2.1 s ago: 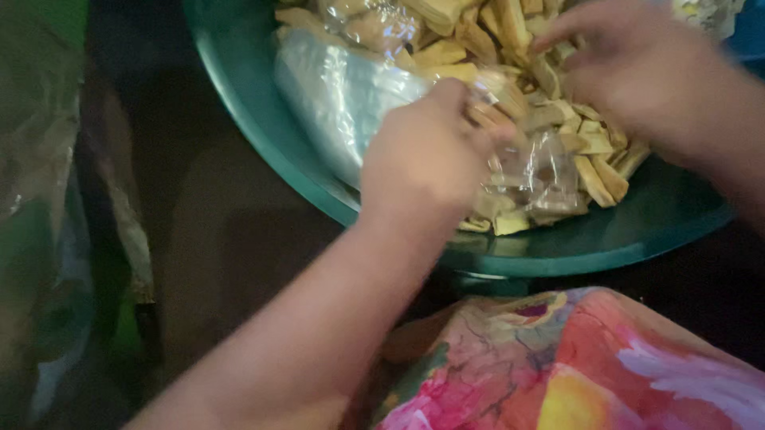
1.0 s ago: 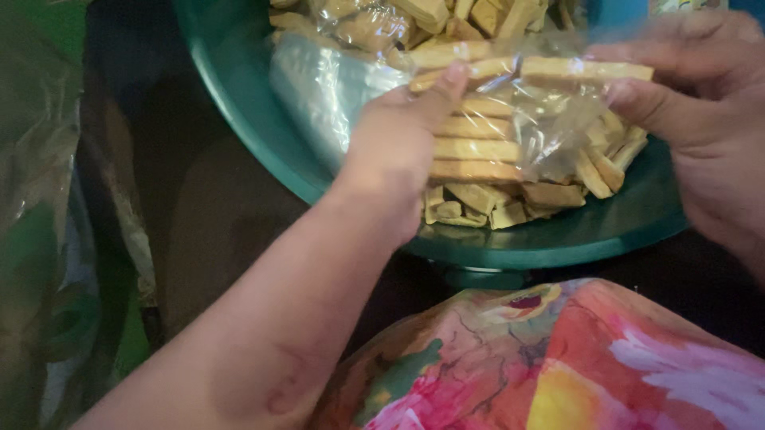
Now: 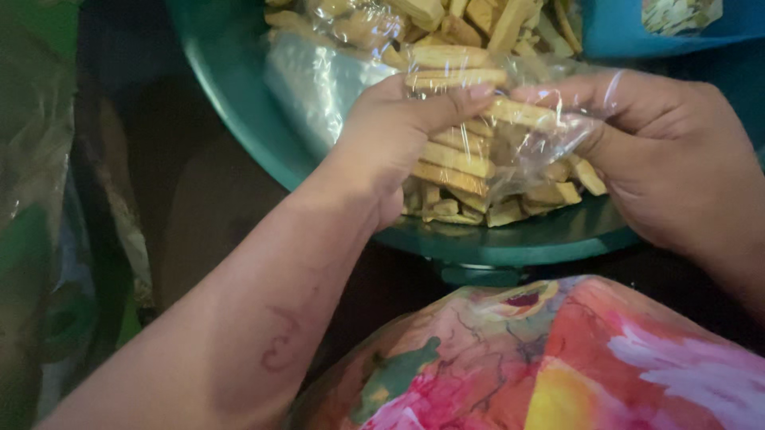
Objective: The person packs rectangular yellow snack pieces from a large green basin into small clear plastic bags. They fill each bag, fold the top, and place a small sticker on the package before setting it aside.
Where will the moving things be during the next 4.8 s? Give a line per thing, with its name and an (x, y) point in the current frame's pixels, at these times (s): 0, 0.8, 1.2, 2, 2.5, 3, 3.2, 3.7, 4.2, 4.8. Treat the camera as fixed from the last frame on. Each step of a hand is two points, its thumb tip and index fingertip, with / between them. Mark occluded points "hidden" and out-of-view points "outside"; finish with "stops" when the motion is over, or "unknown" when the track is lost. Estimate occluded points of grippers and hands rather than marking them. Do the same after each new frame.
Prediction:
clear plastic bag filled with snack pieces: (484, 125) (496, 136) (485, 106) (484, 109) (484, 137) (498, 133) (504, 138) (503, 145) (503, 166) (505, 150)
long yellow snack piece: (524, 115) (528, 142) (501, 97) (507, 100) (496, 120) (520, 114) (522, 117) (509, 132) (489, 152) (488, 127)
left hand: (480, 91)/(474, 81) (507, 116)/(514, 94) (457, 61)/(464, 71) (460, 70)/(467, 57) (506, 129)/(472, 77) (504, 109)/(482, 63) (510, 121)/(503, 87) (514, 136)/(505, 95) (523, 175)/(508, 108) (522, 138)/(510, 96)
right hand: (550, 122)/(525, 101) (549, 145)/(517, 136) (542, 96)/(515, 80) (542, 100)/(519, 88) (523, 129)/(505, 123) (571, 113)/(528, 103) (573, 115)/(524, 110) (568, 131)/(554, 130) (542, 175)/(528, 165) (556, 140)/(565, 135)

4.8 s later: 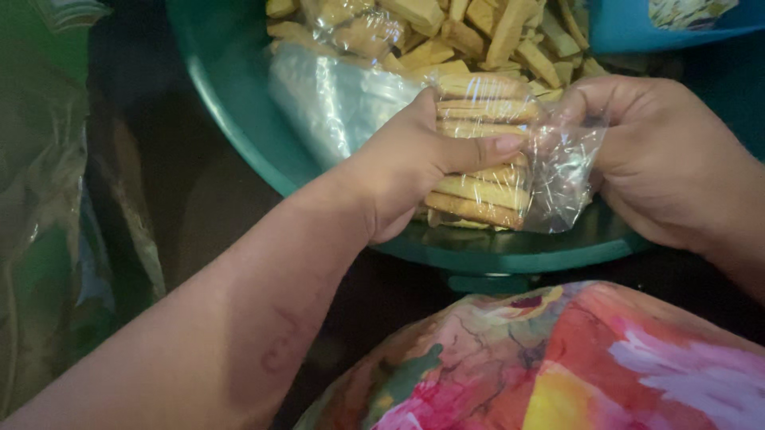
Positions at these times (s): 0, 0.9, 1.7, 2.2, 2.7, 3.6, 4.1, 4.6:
clear plastic bag filled with snack pieces: (502, 153) (499, 149) (502, 155) (498, 149) (492, 155) (481, 131) (509, 121) (524, 113)
small yellow printed sticker: hidden hidden hidden hidden (658, 26) (667, 20) (652, 30) (580, 61)
left hand: (515, 142)/(505, 99) (475, 161)/(471, 109) (446, 156)/(475, 152) (459, 146)/(466, 122) (473, 150)/(463, 118) (457, 125)/(456, 95) (471, 95)/(471, 80) (502, 132)/(486, 82)
right hand: (553, 140)/(561, 135) (588, 100)/(594, 74) (629, 9)/outside (599, 102)/(637, 76) (682, 29)/(702, 11) outside (588, 67)/(606, 42) (612, 37)/(617, 32)

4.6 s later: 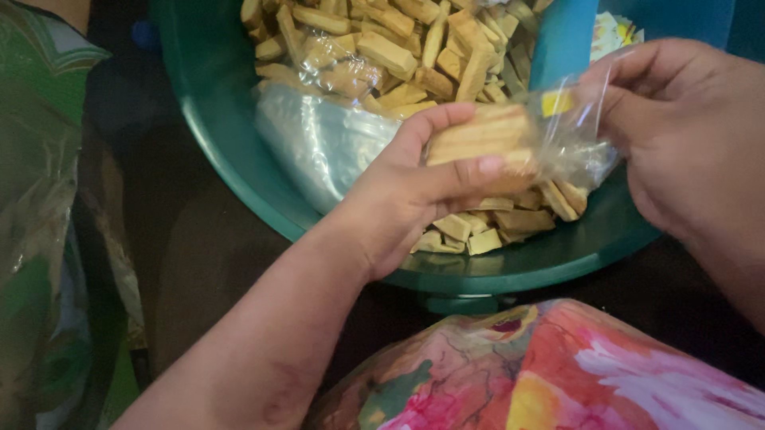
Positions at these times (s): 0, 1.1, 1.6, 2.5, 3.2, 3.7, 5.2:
clear plastic bag filled with snack pieces: (508, 146) (509, 171) (514, 168) (526, 187) hidden hidden hidden
empty clear plastic bag: hidden hidden hidden hidden hidden (482, 196) (513, 134)
stack of clear plastic bags: (318, 143) (318, 143) (318, 143) (318, 143) (315, 128) (333, 131) (333, 131)
left hand: (489, 164)/(473, 116) (459, 135)/(480, 128) (460, 136)/(470, 126) (496, 154)/(507, 150) (407, 165)/(430, 141) (483, 169)/(462, 141) (517, 157)/(502, 144)
right hand: (584, 85)/(588, 80) (552, 156)/(574, 128) (582, 140)/(589, 135) (586, 192)/(560, 157) (592, 143)/(567, 104) (529, 180)/(518, 102) (545, 152)/(524, 103)

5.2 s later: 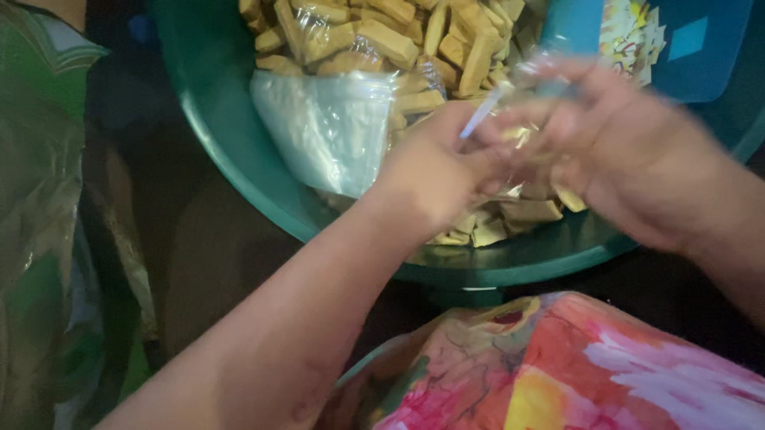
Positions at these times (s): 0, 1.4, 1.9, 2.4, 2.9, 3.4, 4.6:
empty clear plastic bag: (514, 125) (523, 157) (515, 156) (495, 182) (471, 211) (537, 166) (493, 76)
left hand: (519, 149)/(504, 136) (531, 122)/(520, 122) (521, 130)/(514, 108) (500, 111)/(493, 113) (474, 137)/(478, 127) (483, 121)/(483, 135) (488, 166)/(505, 178)
right hand: (547, 143)/(526, 93) (524, 132)/(532, 106) (544, 109)/(524, 104) (529, 106)/(505, 94) (524, 130)/(513, 147) (519, 120)/(504, 142) (686, 20)/(517, 39)

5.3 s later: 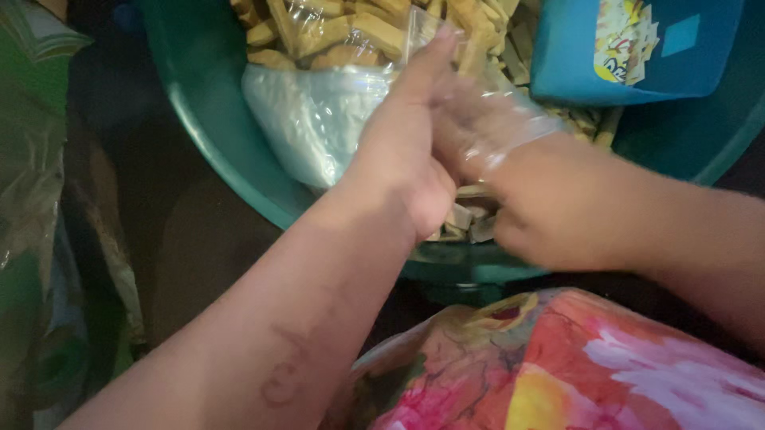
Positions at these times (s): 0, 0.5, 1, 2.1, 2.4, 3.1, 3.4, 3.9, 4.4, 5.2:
empty clear plastic bag: (478, 102) (520, 100) (449, 105) (481, 174) (484, 188) (437, 138) (436, 140) (432, 130) stops
yellow snack piece: hidden hidden hidden hidden hidden (535, 121) (526, 123) (489, 148) (514, 179) (544, 181)
left hand: (460, 45)/(487, 65) (532, 122)/(534, 110) (405, 57)/(431, 42) (445, 202)/(505, 182) (443, 201)/(506, 184) (415, 145)/(453, 110) (415, 151)/(454, 110) (411, 147)/(448, 109) (410, 148)/(445, 112) (408, 145)/(442, 107)
right hand: (497, 208)/(439, 133) (472, 165)/(440, 81) (497, 202)/(453, 160) (490, 108)/(494, 49) (517, 137)/(487, 72) (546, 125)/(536, 105) (539, 131)/(536, 117) (499, 156)/(484, 141) (527, 179)/(495, 181) (551, 173)/(516, 176)

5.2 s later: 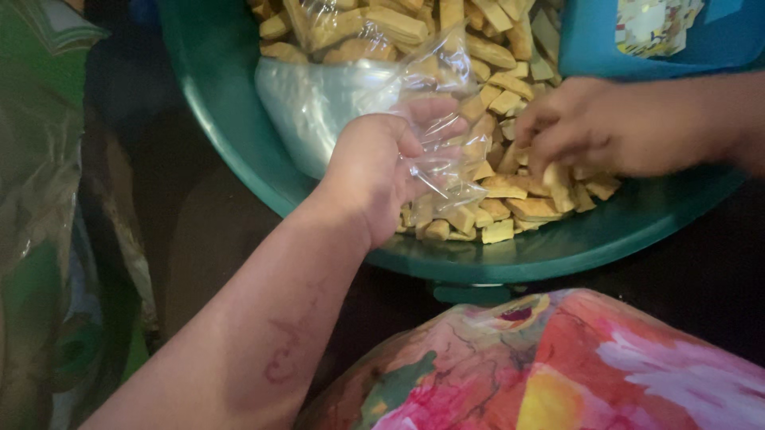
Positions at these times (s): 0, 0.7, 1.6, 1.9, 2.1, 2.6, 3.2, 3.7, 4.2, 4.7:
rectangular yellow snack piece: (600, 184) (596, 201) (607, 179) (553, 152) (552, 121) (554, 138) (548, 154) (559, 127) (560, 123) (560, 154)
right hand: (564, 173)/(528, 176) (609, 197)/(573, 180) (622, 184)/(624, 168) (561, 169)/(585, 153) (563, 155)/(583, 147) (563, 162)/(573, 142) (559, 157)/(564, 142) (578, 140)/(578, 117) (573, 129)/(559, 109) (574, 156)/(554, 145)

